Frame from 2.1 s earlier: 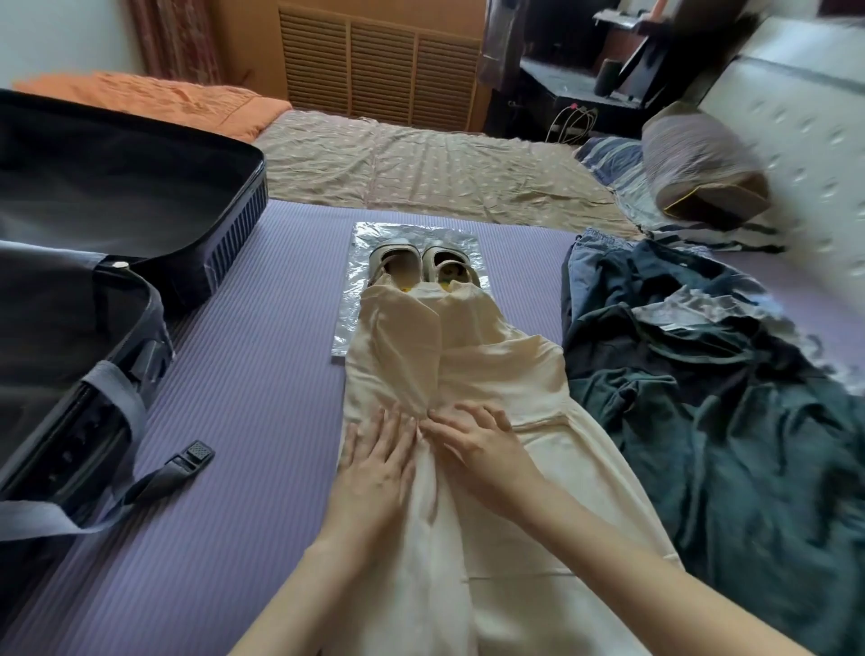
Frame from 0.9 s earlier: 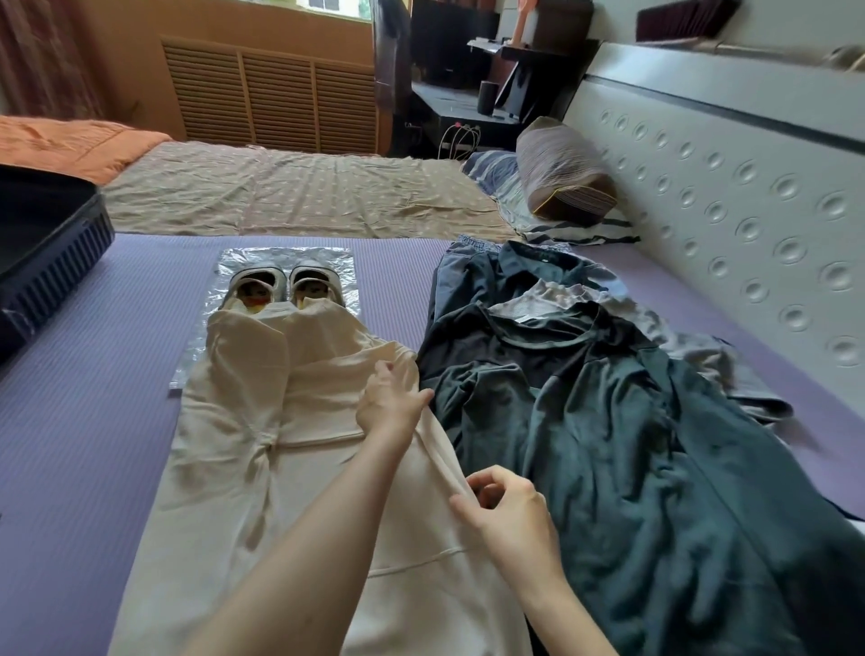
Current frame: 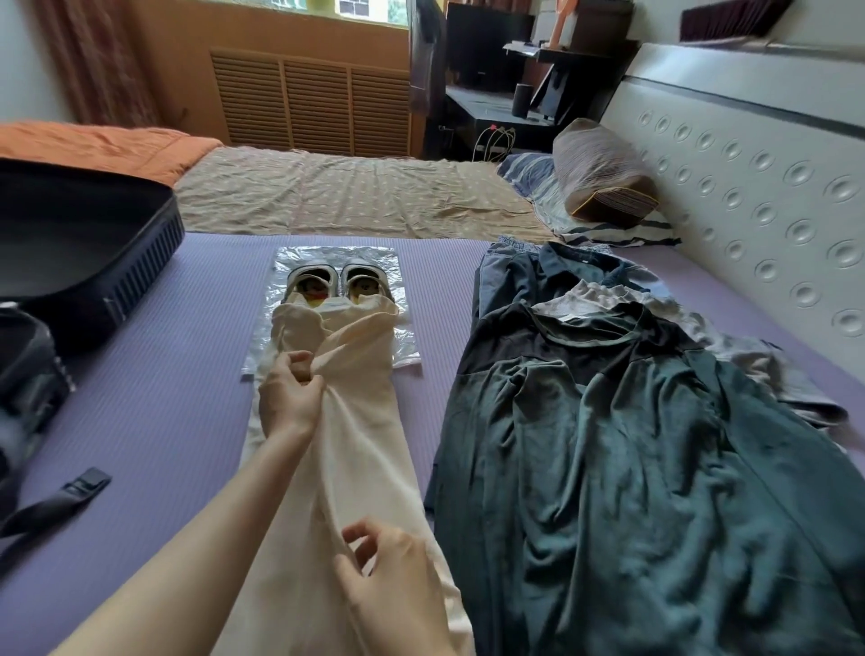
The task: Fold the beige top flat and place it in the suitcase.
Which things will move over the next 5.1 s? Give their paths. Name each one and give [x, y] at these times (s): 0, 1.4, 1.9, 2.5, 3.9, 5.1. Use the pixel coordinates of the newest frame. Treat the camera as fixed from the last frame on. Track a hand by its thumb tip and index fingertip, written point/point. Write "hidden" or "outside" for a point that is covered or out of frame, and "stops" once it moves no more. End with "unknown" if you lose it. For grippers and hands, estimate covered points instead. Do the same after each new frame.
beige top: [345, 473] [334, 495] [315, 526] [304, 552] [307, 565] [299, 571]
left hand: [318, 373]/[306, 354] [290, 456]/[293, 436] outside outside outside outside
right hand: [337, 541]/[334, 527] [381, 618]/[372, 584] outside outside outside outside

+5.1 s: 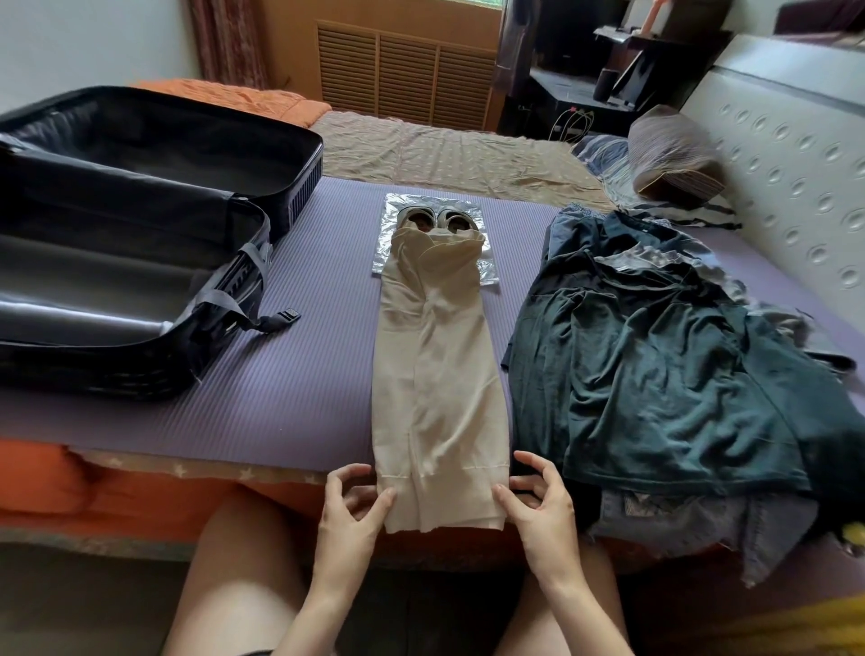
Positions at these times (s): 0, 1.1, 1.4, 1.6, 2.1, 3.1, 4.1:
beige top: [438, 358] [432, 321] [434, 325] [434, 342] [434, 362] [437, 356] [440, 329]
left hand: [396, 492]/[372, 470] [394, 373]/[368, 356] [383, 383]/[365, 361] [369, 403]/[356, 376] [391, 379]/[376, 354] [396, 452]/[393, 407] [391, 338]/[393, 338]
right hand: [493, 487]/[511, 455] [487, 385]/[498, 372] [496, 398]/[500, 385] [501, 419]/[504, 401] [474, 389]/[478, 372] [477, 468]/[484, 406] [518, 349]/[511, 358]

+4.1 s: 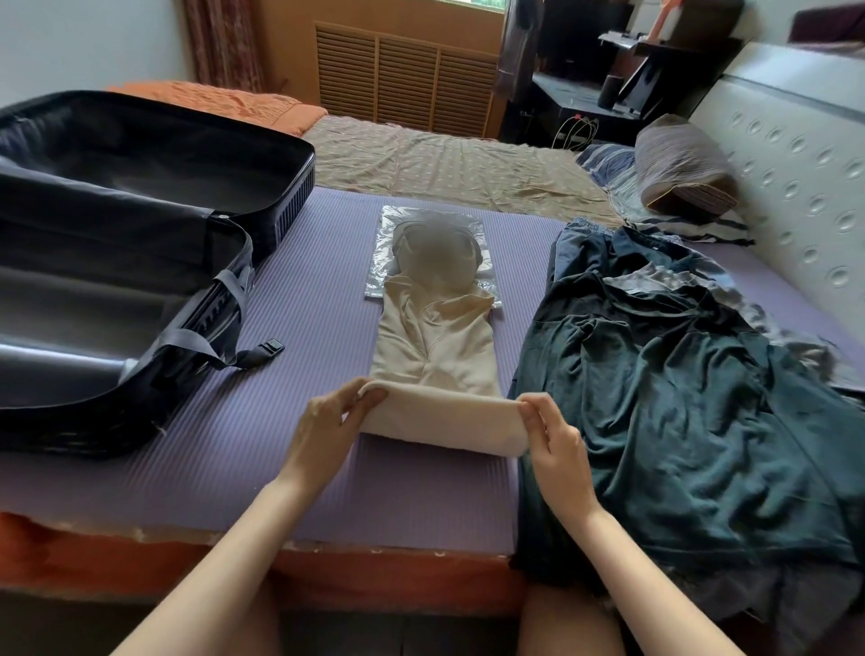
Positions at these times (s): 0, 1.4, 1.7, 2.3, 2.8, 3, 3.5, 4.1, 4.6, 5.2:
beige top: [438, 376] [436, 388] [435, 385] [435, 385] [436, 410] [438, 398] [436, 394] stops
left hand: [381, 390]/[384, 383] [381, 396]/[351, 352] [382, 390]/[348, 349] [388, 443]/[390, 424] [381, 423]/[383, 415] [393, 348]/[392, 355] [385, 364]/[358, 333] [389, 356]/[358, 343] [378, 368]/[350, 347] [385, 366]/[387, 359]
right hand: [526, 401]/[517, 408] [492, 411]/[516, 384] [485, 403]/[514, 371] [479, 457]/[479, 414] [517, 432]/[499, 418] [507, 359]/[488, 365] [492, 376]/[486, 366] [495, 371]/[509, 360] [488, 385]/[500, 372] [478, 380]/[488, 376]

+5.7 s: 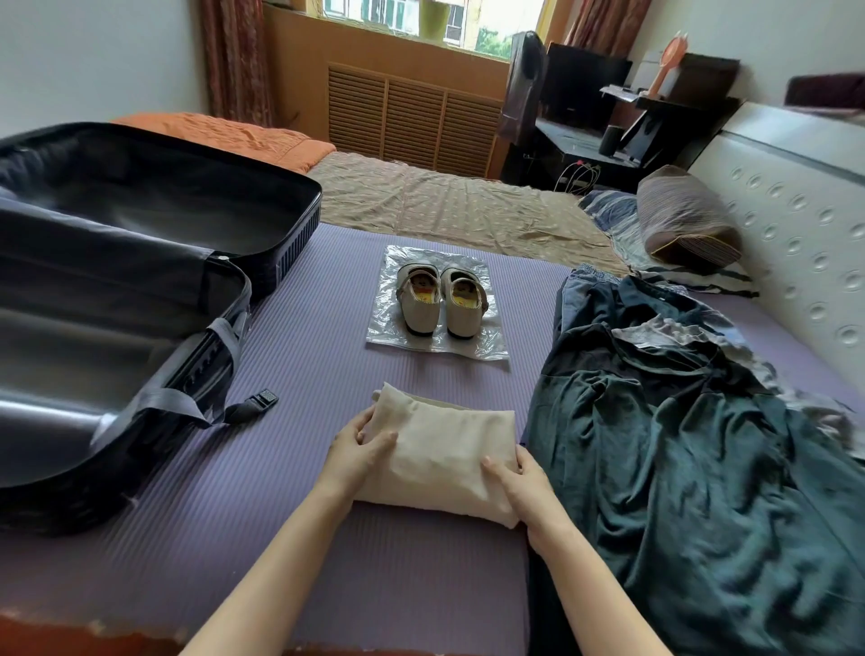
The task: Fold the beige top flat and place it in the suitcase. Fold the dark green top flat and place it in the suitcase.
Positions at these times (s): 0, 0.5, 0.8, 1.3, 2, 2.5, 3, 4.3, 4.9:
beige top: [441, 457] [410, 458] [298, 393] outside outside outside outside hidden hidden
left hand: [403, 430]/[388, 403] [354, 420]/[347, 393] [240, 353]/[242, 323] outside outside outside outside [512, 453]/[510, 439] [528, 437]/[529, 440]
right hand: [478, 451]/[483, 444] [459, 445]/[461, 434] [373, 379]/[381, 360] [68, 273]/[80, 263] outside/[10, 293] outside/[3, 279] outside/[32, 257] [558, 482]/[559, 448] [566, 486]/[564, 449]

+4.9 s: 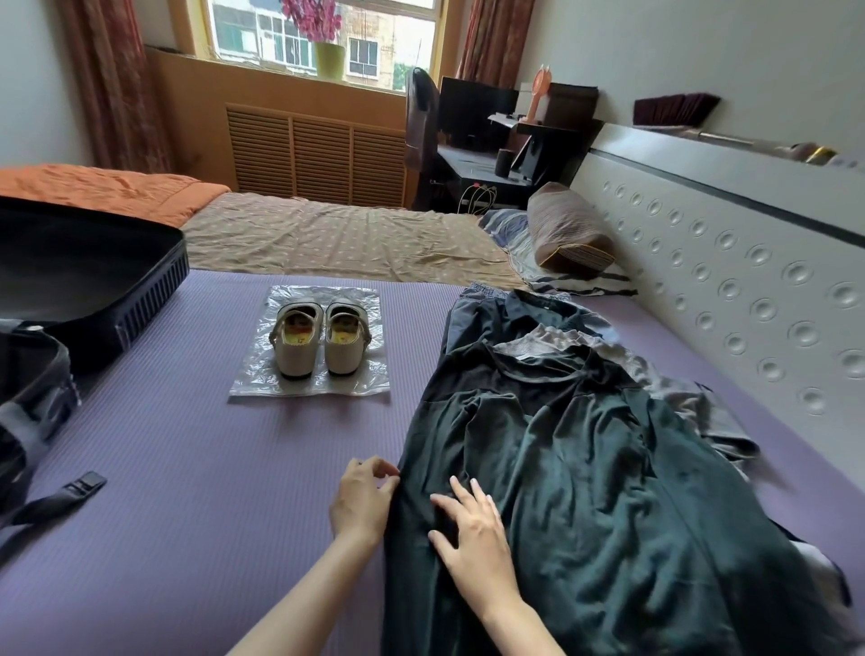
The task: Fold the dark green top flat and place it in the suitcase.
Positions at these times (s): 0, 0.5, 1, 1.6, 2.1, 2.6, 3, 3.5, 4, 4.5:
dark green long-sleeved top: [574, 500] [579, 508] [584, 514] [512, 517] [406, 525] [394, 511] [382, 493] [333, 474] [325, 474] [345, 486]
left hand: [397, 474]/[396, 477] [266, 450]/[267, 451] [290, 458]/[285, 474] [176, 416]/[172, 425] [108, 435]/[108, 443] [212, 418]/[205, 406] [228, 432]/[219, 427] [145, 409]/[137, 409] [142, 417]/[129, 406] [245, 403]/[252, 384]
right hand: [430, 520]/[430, 481] [382, 552]/[386, 533] [453, 538]/[464, 521] [309, 565]/[316, 559] [153, 627]/[180, 625] [335, 401]/[345, 397] [339, 381]/[360, 372] [308, 323]/[303, 322] [288, 329]/[285, 330] [396, 351]/[396, 349]

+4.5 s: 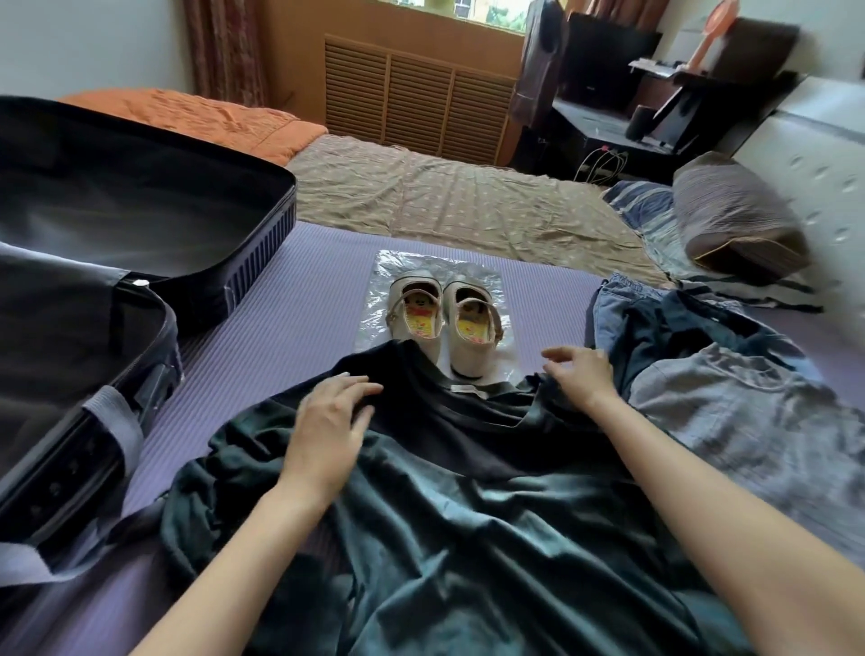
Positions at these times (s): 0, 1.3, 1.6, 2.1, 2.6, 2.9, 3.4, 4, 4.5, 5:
dark green long-sleeved top: [493, 548] [512, 548] [488, 540] [496, 519] [493, 543] [493, 543] [509, 592] outside outside outside
left hand: [370, 410]/[379, 386] [422, 401]/[419, 375] [391, 351]/[378, 327] [395, 311]/[375, 311] [406, 423]/[392, 386] [387, 597]/[381, 546] [268, 653]/[289, 639] outside outside outside
right hand: [543, 360]/[539, 355] [549, 366]/[554, 343] [568, 361]/[578, 347] [580, 339]/[582, 337] [529, 414]/[522, 395] outside/[454, 620] outside outside outside outside

